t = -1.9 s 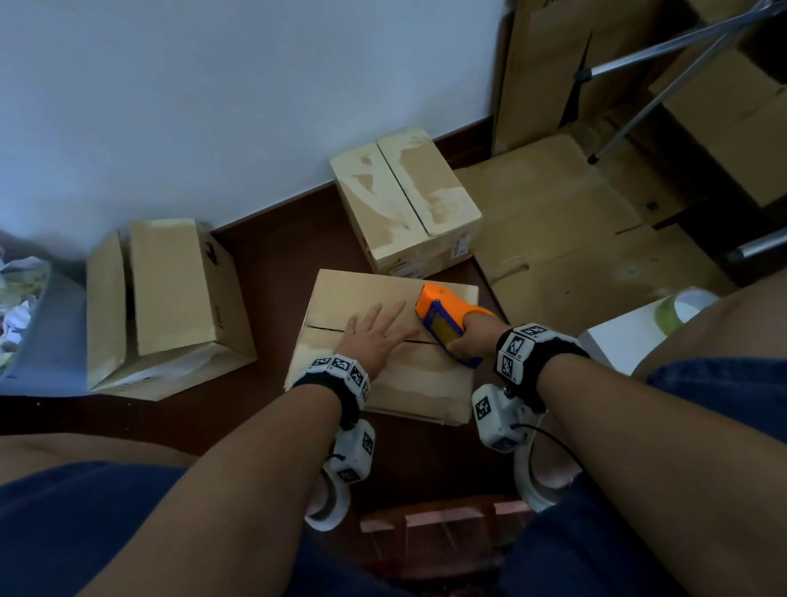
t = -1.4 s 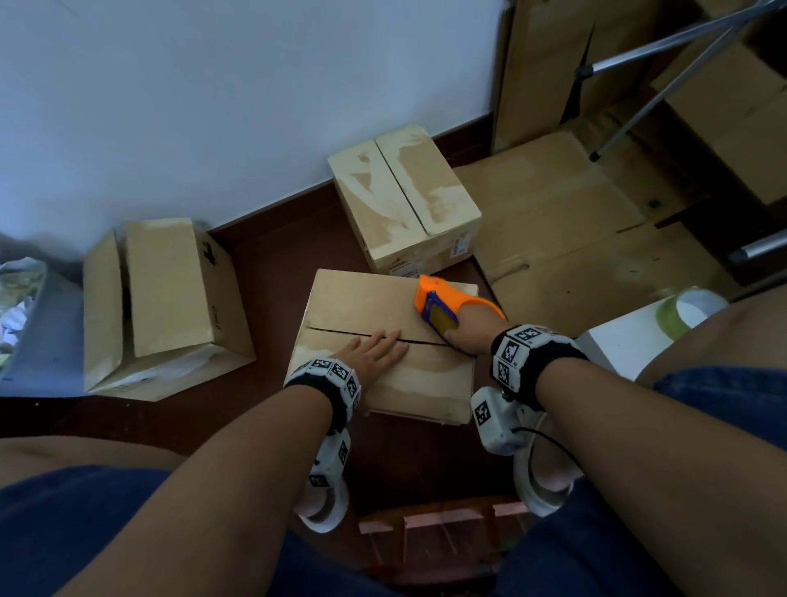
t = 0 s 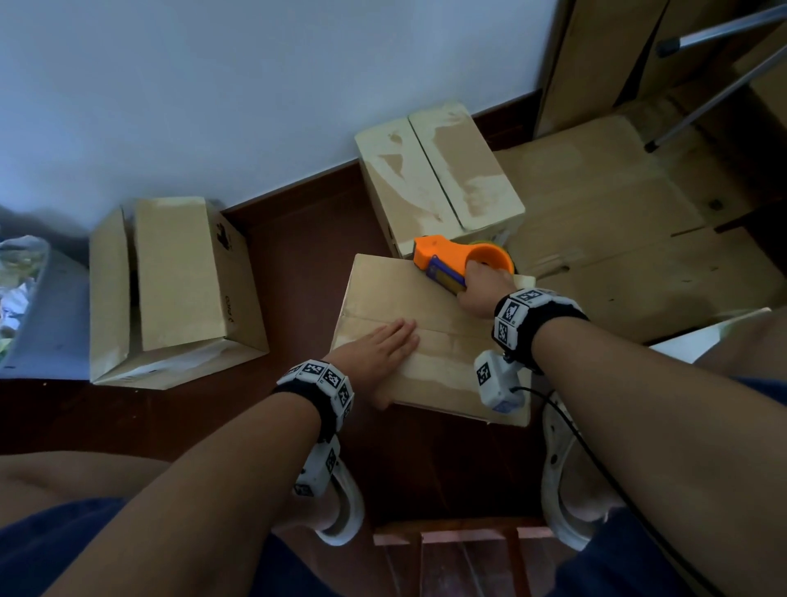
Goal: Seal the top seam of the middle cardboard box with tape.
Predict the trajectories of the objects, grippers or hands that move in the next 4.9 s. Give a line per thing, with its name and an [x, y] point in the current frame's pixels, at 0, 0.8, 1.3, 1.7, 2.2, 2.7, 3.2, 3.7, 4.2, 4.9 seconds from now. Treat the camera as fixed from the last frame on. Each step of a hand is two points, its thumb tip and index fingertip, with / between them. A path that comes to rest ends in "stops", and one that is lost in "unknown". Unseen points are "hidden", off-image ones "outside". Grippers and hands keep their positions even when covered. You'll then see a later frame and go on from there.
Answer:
orange and blue tape dispenser: [455, 263] [446, 265] [425, 313] [423, 311] [404, 316] stops
left hand: [389, 402]/[415, 329] [394, 396]/[414, 323] [394, 395]/[414, 324] [358, 324]/[371, 301] [348, 299]/[352, 284] [364, 294]/[371, 302] [359, 292]/[369, 302] [372, 294]/[377, 307] [362, 303]/[362, 308] [363, 300]/[369, 305]
right hand: [464, 290]/[469, 278] [460, 298]/[465, 279] [409, 303]/[444, 323] [408, 301]/[443, 319] [386, 311]/[422, 324] [384, 311]/[423, 323] [383, 310]/[420, 319] [385, 313]/[422, 325] stops

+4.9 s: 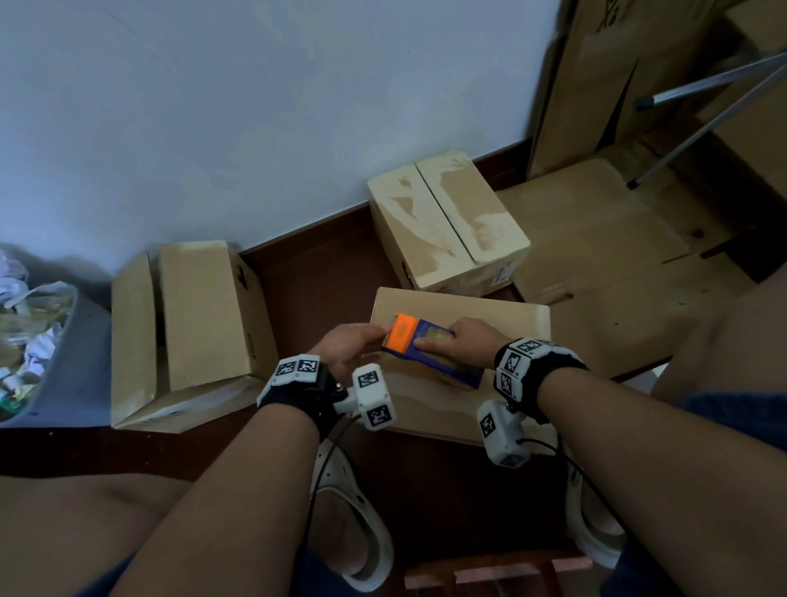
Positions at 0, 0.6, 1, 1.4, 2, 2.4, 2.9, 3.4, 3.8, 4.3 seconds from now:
orange and blue tape dispenser: [429, 347] [433, 349] [432, 351] [432, 352] [432, 352] [430, 346] [438, 346] [438, 354] [422, 349] [412, 349]
left hand: [391, 332]/[396, 336] [394, 326]/[396, 337] [395, 331]/[398, 343] [400, 339]/[401, 352] [394, 338]/[397, 342] [387, 325]/[390, 337] [336, 314]/[337, 325] [339, 330]/[344, 337] [328, 331]/[332, 336] [325, 331]/[329, 336]
right hand: [414, 342]/[449, 357] [416, 343]/[449, 358] [416, 345]/[449, 359] [415, 348]/[447, 360] [416, 347]/[447, 361] [412, 341]/[448, 351] [419, 348]/[464, 352] [414, 350]/[460, 353] [399, 344]/[443, 346] [387, 341]/[429, 344]

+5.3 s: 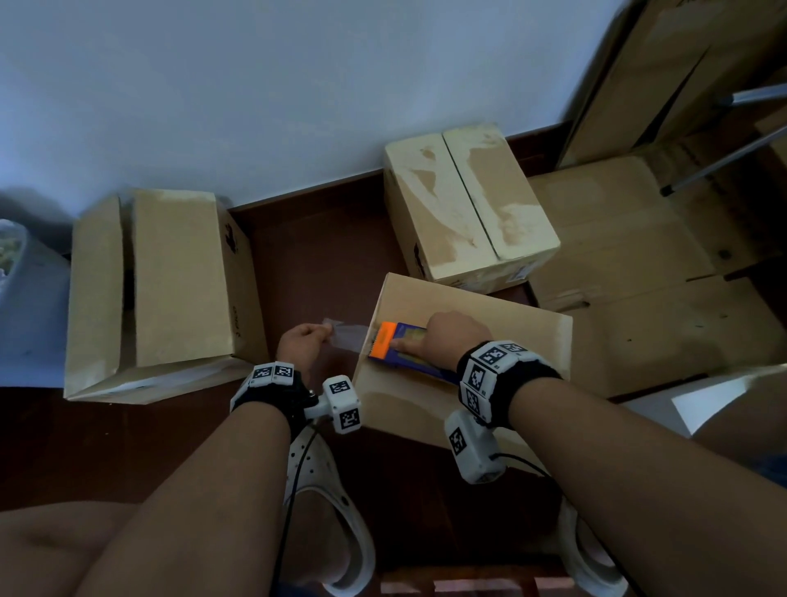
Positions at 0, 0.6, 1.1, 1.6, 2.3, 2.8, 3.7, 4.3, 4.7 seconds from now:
cardboard box with a pale stripe: [465, 370] [465, 370] [465, 370] [465, 380] [401, 377] [370, 332] [356, 281] stops
orange and blue tape dispenser: [416, 348] [412, 349] [412, 350] [423, 349] [343, 229] stops
left hand: [329, 326]/[333, 335] [362, 357]/[364, 354] [360, 337]/[372, 348] [361, 316]/[374, 356] [320, 341]/[284, 335] [340, 384]/[331, 385] [338, 372]/[346, 315] [357, 364]/[354, 313] [360, 362]/[372, 315]
right hand: [391, 341]/[438, 350] [391, 340]/[438, 349] [391, 342]/[436, 351] [437, 310]/[427, 277] [477, 369]/[486, 342] [448, 377]/[456, 327] [407, 352]/[428, 302] [398, 352]/[400, 306] [399, 346]/[401, 303]

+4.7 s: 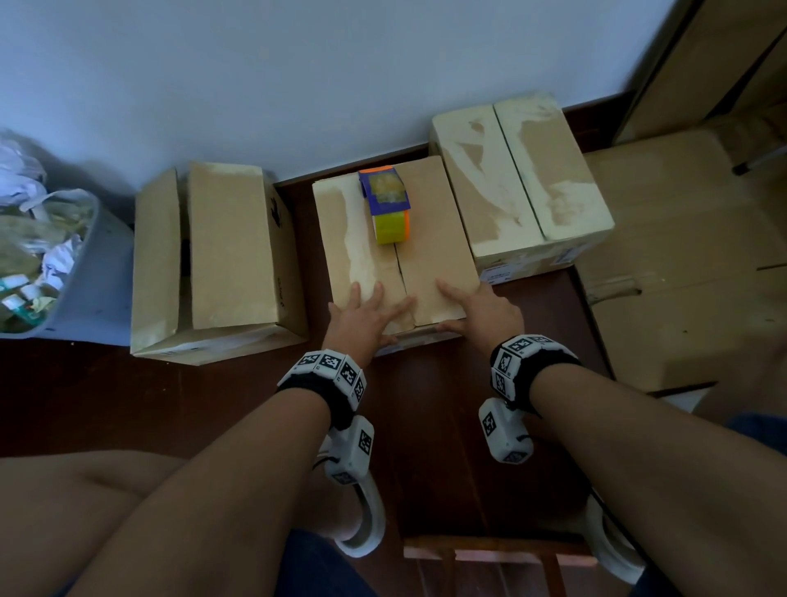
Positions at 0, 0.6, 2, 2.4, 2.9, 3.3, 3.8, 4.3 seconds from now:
orange and blue tape dispenser: [387, 203] [387, 203] [388, 229] [395, 265] [410, 321] [430, 384] [435, 421] [422, 390]
left hand: [397, 337]/[411, 291] [399, 332]/[416, 298] [388, 331]/[392, 292] [385, 329]/[391, 298] [384, 324]/[393, 301] [393, 324]/[417, 302] [401, 331]/[415, 296] [398, 334]/[387, 285]
right hand: [437, 323]/[440, 280] [439, 289]/[448, 267] [376, 224]/[386, 247] [387, 259]/[392, 278] [406, 322]/[412, 334] [441, 389]/[452, 410] [425, 417]/[444, 447] [416, 387]/[432, 407]

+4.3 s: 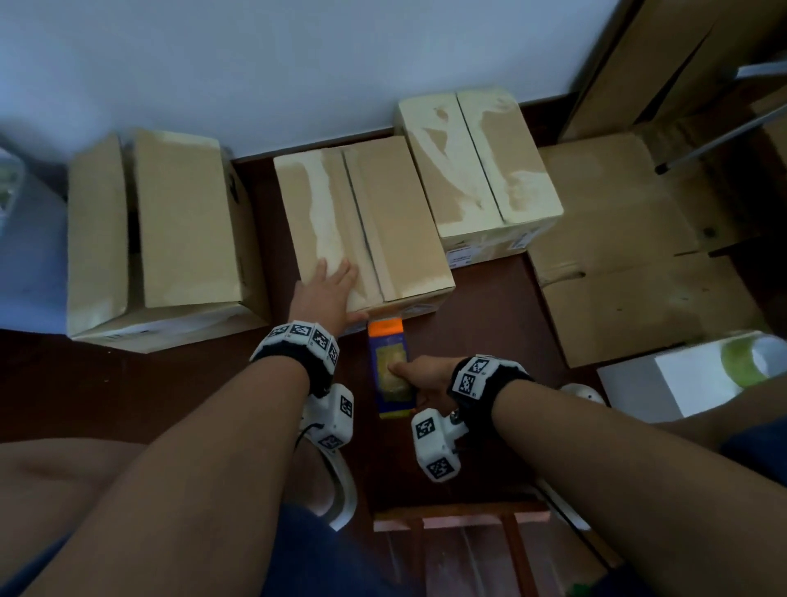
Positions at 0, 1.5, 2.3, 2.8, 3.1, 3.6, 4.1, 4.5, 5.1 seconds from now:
cardboard box with a pale stripe: [363, 231] [375, 260] [368, 260] [357, 272] stops
left hand: [366, 312]/[355, 264] [339, 270]/[334, 259] [310, 216]/[285, 184] [307, 233]/[286, 193] [316, 219]/[295, 184] [346, 237]/[311, 189] [348, 240]/[318, 194] [344, 242]/[340, 201] [348, 246]/[351, 198]
right hand: [386, 363]/[400, 383] [460, 251]/[462, 244] [410, 214]/[416, 198] [386, 235]/[400, 195] [377, 229]/[388, 184] [363, 242]/[371, 189] [357, 252]/[369, 191] [359, 255]/[372, 196] [359, 256]/[376, 198]

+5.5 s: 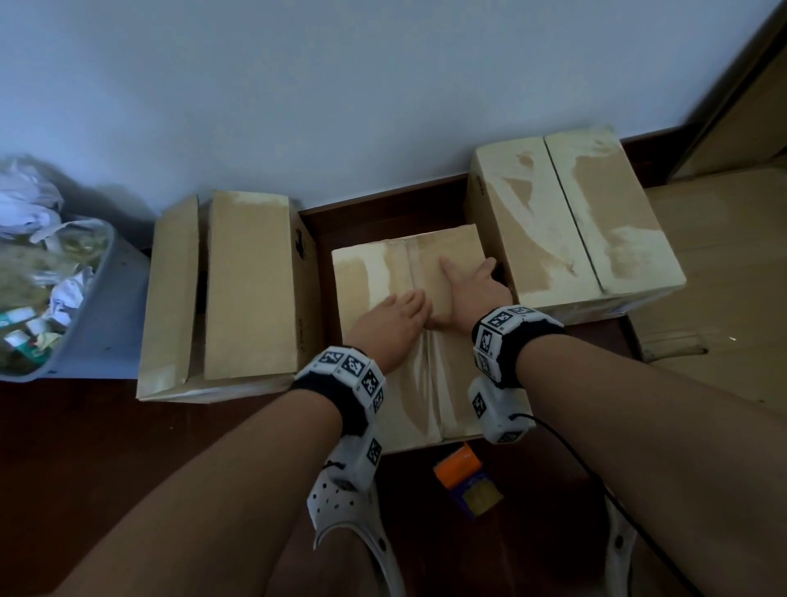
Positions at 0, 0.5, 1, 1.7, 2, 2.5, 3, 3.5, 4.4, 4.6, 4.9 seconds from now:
cardboard box with a pale stripe: [424, 337] [422, 335] [422, 342] [419, 330] [428, 318] [423, 313] [423, 310] [424, 310] [420, 314] [421, 315] [424, 320]
orange and blue tape dispenser: [467, 480] [467, 480] [467, 480] [467, 480] [467, 480] [481, 458] [489, 463] [501, 456] [520, 340] stops
left hand: [413, 326]/[432, 294] [404, 332]/[431, 299] [406, 402]/[436, 359] [422, 427]/[446, 371] [424, 393]/[450, 347] [428, 401]/[449, 364] [438, 413]/[449, 364] [452, 417]/[448, 366] [440, 407]/[453, 360] [443, 421]/[464, 375] [467, 416]/[481, 414]
right hand: [423, 322]/[445, 259] [476, 352]/[513, 323] [478, 365]/[509, 340] [516, 379]/[526, 385] [520, 419]/[524, 431] [469, 435]/[484, 459] [480, 430]/[511, 472] [512, 439]/[523, 446] [506, 360]/[525, 341] stops

